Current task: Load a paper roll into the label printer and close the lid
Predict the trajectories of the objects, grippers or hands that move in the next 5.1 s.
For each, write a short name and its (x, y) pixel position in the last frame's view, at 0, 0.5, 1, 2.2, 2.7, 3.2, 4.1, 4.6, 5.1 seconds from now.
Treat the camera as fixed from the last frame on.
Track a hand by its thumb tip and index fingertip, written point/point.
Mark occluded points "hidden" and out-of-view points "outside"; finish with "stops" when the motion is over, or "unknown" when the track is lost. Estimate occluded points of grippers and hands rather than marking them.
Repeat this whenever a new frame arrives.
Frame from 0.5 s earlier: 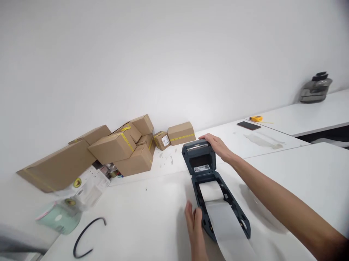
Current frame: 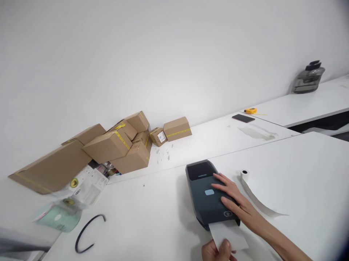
dark teal label printer: (210, 194) (211, 195) (211, 193) (209, 192) (211, 194) (210, 187) (207, 190) (206, 190) (208, 185)
large white paper roll: hidden hidden hidden hidden hidden hidden (204, 184) (208, 184) (234, 149)
right hand: (222, 196)/(212, 184) (225, 199)/(229, 183) (226, 200)/(228, 183) (216, 206)/(210, 198) (235, 210)/(230, 190) (225, 181)/(216, 164) (202, 180)/(197, 174) (214, 193)/(201, 180) (237, 163)/(228, 151)

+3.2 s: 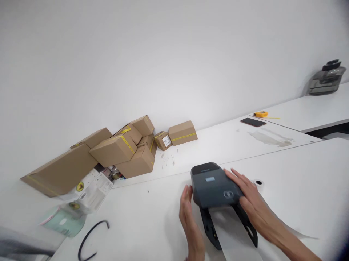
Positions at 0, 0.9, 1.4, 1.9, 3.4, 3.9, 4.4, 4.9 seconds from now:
large white paper roll: hidden (213, 196) (218, 197) (246, 158) (234, 168) stops
small white paper roll: (259, 185) (259, 185) hidden hidden (214, 199) (216, 198) (217, 196) (217, 202)
left hand: (184, 199)/(185, 187) (198, 188)/(190, 181) (198, 187)/(185, 183) (197, 187)/(186, 183) (198, 189)/(191, 183) (202, 189)/(202, 186) (220, 220)/(221, 207) (234, 242)/(241, 243)
right hand: (238, 196)/(227, 175) (210, 191)/(205, 184) (225, 208)/(210, 192) (250, 174)/(239, 160) (216, 206)/(217, 202) unknown

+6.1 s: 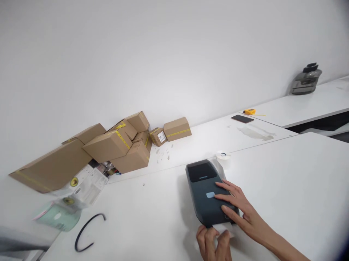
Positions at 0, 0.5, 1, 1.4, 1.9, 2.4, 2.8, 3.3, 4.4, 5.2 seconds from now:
left hand: (223, 235)/(228, 233) (222, 229)/(207, 211) (211, 226)/(208, 211) (215, 229)/(209, 216) (220, 233)/(224, 235) (203, 225)/(192, 209) (203, 221)/(191, 205) (202, 219)/(190, 203) (208, 215)/(190, 198) (189, 181)/(184, 176)
right hand: (224, 207)/(215, 197) (227, 207)/(216, 196) (229, 206)/(218, 195) (229, 208)/(218, 195) (230, 208)/(218, 197) (220, 208)/(211, 196) (219, 208)/(210, 196) (219, 208)/(211, 196) (217, 168)/(211, 153) (208, 141)/(206, 133)

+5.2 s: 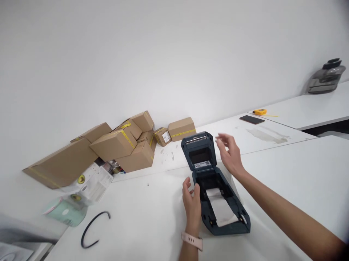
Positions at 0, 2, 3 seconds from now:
small white paper roll: (214, 194) (252, 183) (251, 183)
left hand: (195, 184)/(190, 179) (198, 179)/(194, 172) (197, 178)/(200, 178)
right hand: (216, 143)/(214, 135) (255, 183)/(246, 180) unknown

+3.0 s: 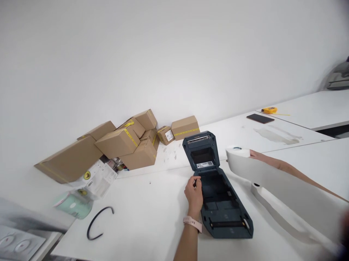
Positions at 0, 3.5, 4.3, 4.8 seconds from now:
left hand: (198, 179)/(201, 179) (209, 211)/(200, 202) unknown

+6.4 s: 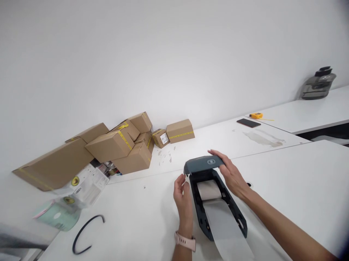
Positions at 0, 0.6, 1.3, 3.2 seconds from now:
large white paper roll: (209, 190) (209, 190) (208, 191) (245, 155)
left hand: (185, 181)/(183, 175) (194, 184)/(191, 179) (194, 183)/(191, 179) (194, 183)/(188, 178)
right hand: (219, 163)/(211, 150) (201, 134)/(200, 128) (206, 195)/(197, 182) (239, 150)/(240, 148)

